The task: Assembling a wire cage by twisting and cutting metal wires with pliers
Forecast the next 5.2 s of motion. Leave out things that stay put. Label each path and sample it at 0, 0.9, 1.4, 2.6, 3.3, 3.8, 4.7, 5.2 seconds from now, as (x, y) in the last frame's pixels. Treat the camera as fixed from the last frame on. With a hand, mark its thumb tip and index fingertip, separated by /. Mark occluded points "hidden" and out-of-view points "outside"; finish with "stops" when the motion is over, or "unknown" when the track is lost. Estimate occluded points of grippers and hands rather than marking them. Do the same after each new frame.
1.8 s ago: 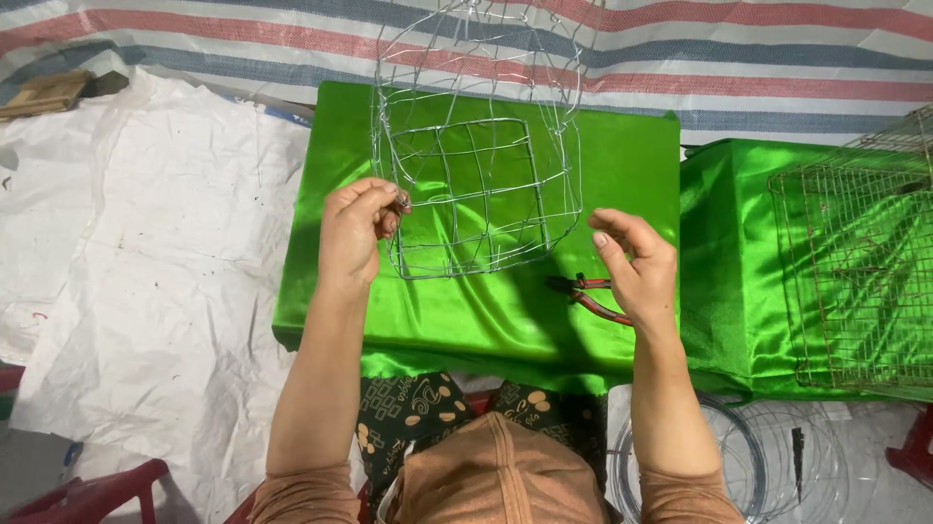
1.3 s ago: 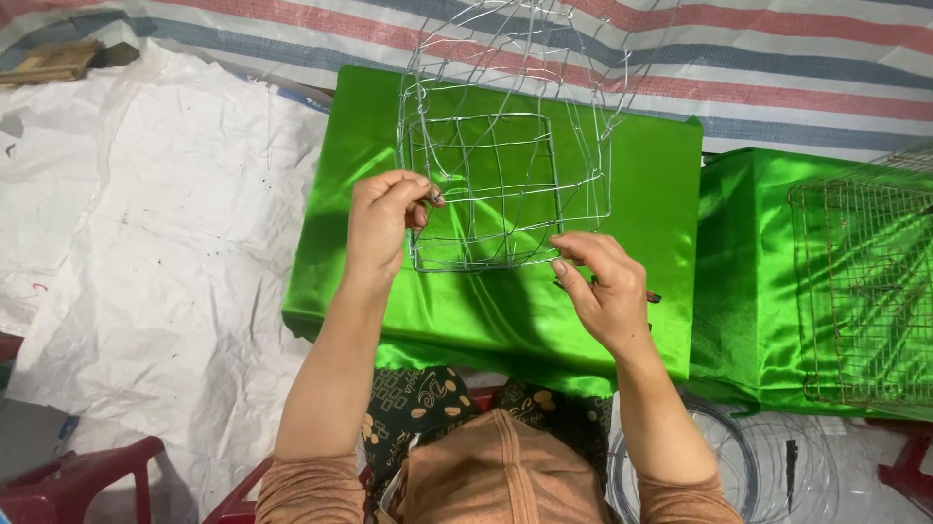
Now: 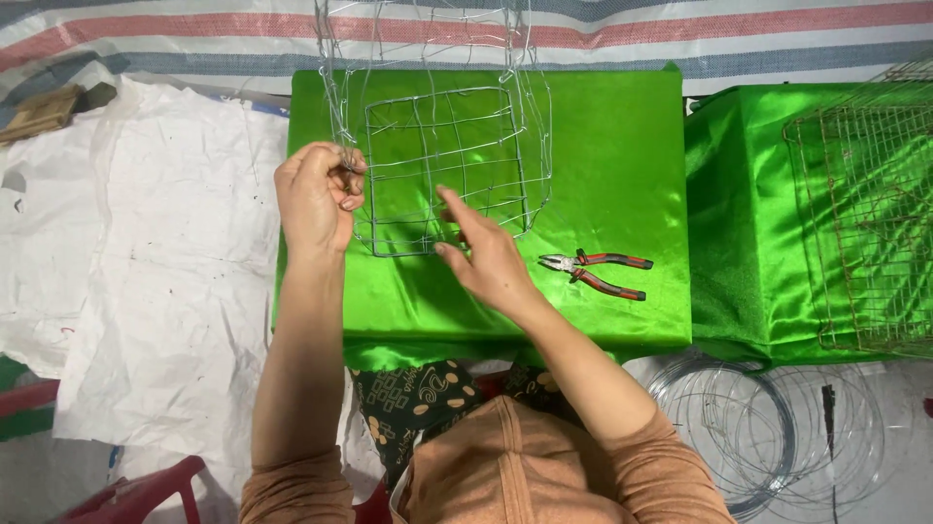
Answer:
red and black pliers: (586, 269) (586, 269) (586, 269) (586, 269) (583, 266) (595, 265) (561, 181) (564, 175)
left hand: (337, 152)/(346, 152) (353, 158)/(360, 162) (355, 164)/(361, 167) (510, 123)/(495, 70) (514, 130)/(523, 89) (515, 99)/(517, 93) (520, 88)/(530, 90) (531, 86)/(530, 100)
right hand: (439, 254)/(438, 188) (501, 189)/(507, 144) (502, 173)/(496, 138) (512, 100)/(520, 94) (599, 276)/(619, 261) (611, 285)/(619, 278) (560, 246)/(547, 211) (563, 239)/(562, 221)

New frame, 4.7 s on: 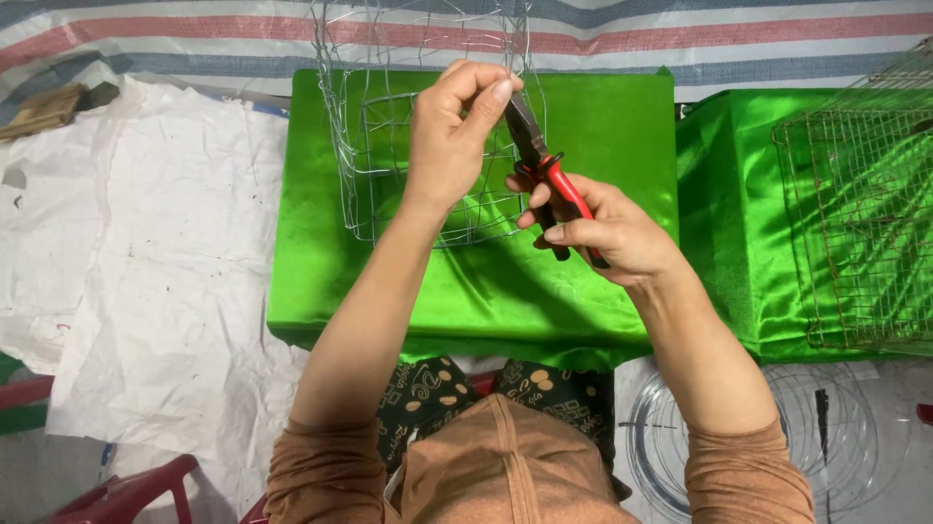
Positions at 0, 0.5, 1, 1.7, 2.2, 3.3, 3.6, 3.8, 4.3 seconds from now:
red and black pliers: (548, 175) (551, 169) (550, 167) (517, 220) (603, 223) (558, 228) stops
left hand: (508, 83)/(518, 86) (519, 82)/(518, 96) (528, 83)/(519, 58) (541, 68)/(540, 57) (520, 123)/(527, 85) (510, 141)/(513, 125) (521, 149)/(508, 164) (472, 150)/(492, 91) (487, 190)/(491, 184)
right hand: (548, 239)/(535, 205) (551, 233)/(550, 216) (570, 219)/(562, 211) (542, 218)/(548, 220) (596, 247)/(616, 231) (536, 71)/(542, 82) (488, 121)/(493, 124) (474, 93)/(484, 77) (597, 140)/(588, 124)

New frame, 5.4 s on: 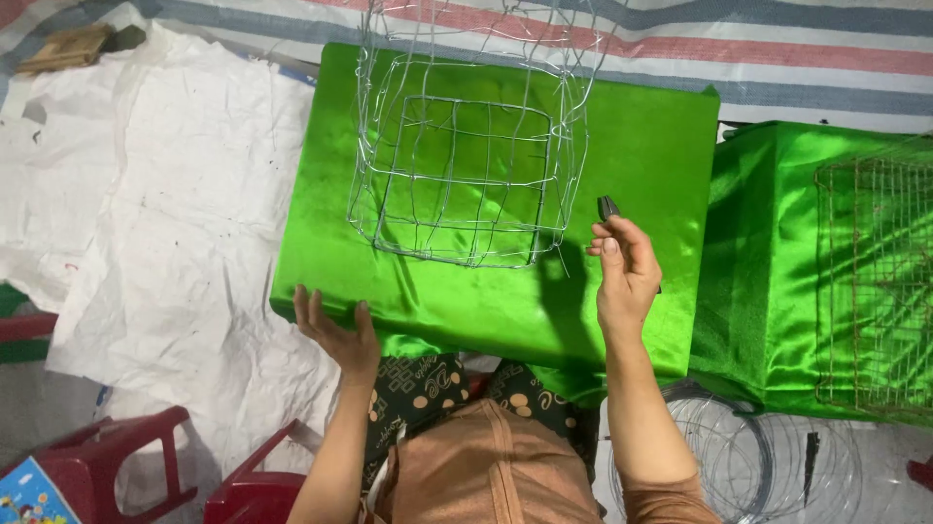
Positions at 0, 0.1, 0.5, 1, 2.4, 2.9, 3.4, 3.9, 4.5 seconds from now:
silver wire cage frame: (472, 134) (472, 134) (472, 134) (463, 120) (479, 120) (472, 122) (477, 124) (486, 132) (494, 132)
left hand: (364, 302)/(317, 291) (373, 296)/(328, 287) (467, 276)/(455, 262) (507, 195)/(497, 177) (486, 225)/(491, 206) (459, 217)/(470, 207) (325, 222)/(279, 204) (386, 249)/(373, 222) (390, 204)/(412, 203)
right hand: (610, 239)/(610, 219) (608, 241)/(602, 226) (598, 251)/(592, 238) (578, 190)/(575, 169) (567, 178)/(583, 137) (557, 207)/(548, 177) (623, 188)/(662, 137) (556, 252)/(577, 209) (549, 243)/(582, 212)

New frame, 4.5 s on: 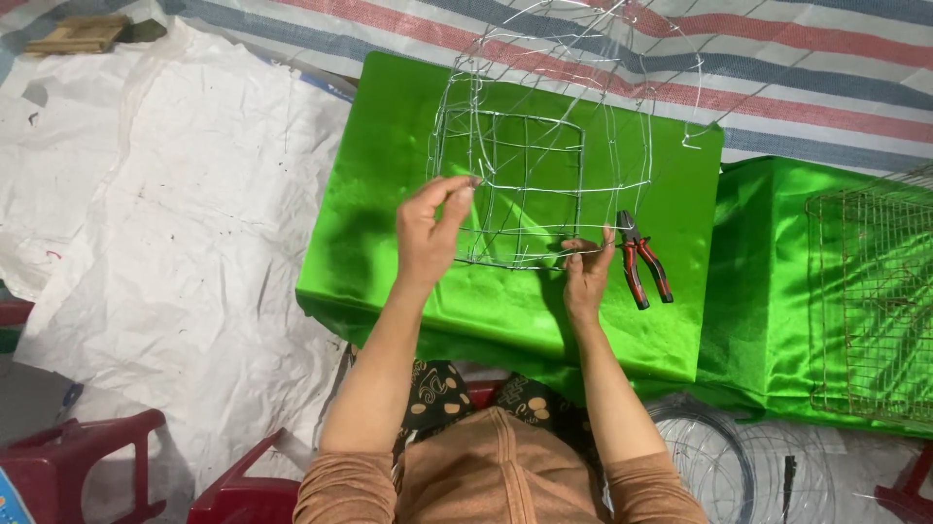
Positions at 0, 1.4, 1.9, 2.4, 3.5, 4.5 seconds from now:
silver wire cage frame: (542, 140) (559, 140) (544, 136) (542, 142) (560, 179) (545, 161)
left hand: (466, 189)/(480, 192) (440, 224)/(443, 201) (431, 219)/(423, 174) (435, 209)/(447, 217) (415, 205)/(433, 217) (434, 251)/(447, 260)
right hand: (578, 249)/(610, 222) (588, 257)/(617, 229) (657, 243)/(638, 204) (651, 249)/(608, 222) (682, 322)/(694, 222) (632, 254)/(628, 230)

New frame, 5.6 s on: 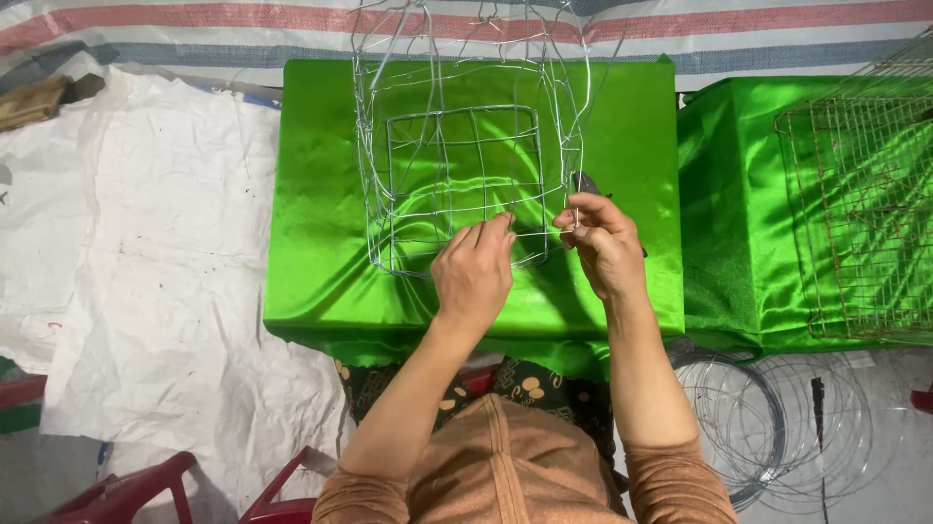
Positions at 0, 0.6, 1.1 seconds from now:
left hand: (510, 233)/(509, 221) (530, 254)/(534, 247) (568, 249)/(577, 212)
right hand: (577, 235)/(572, 201) (572, 234)/(561, 217) (598, 142)/(598, 116)

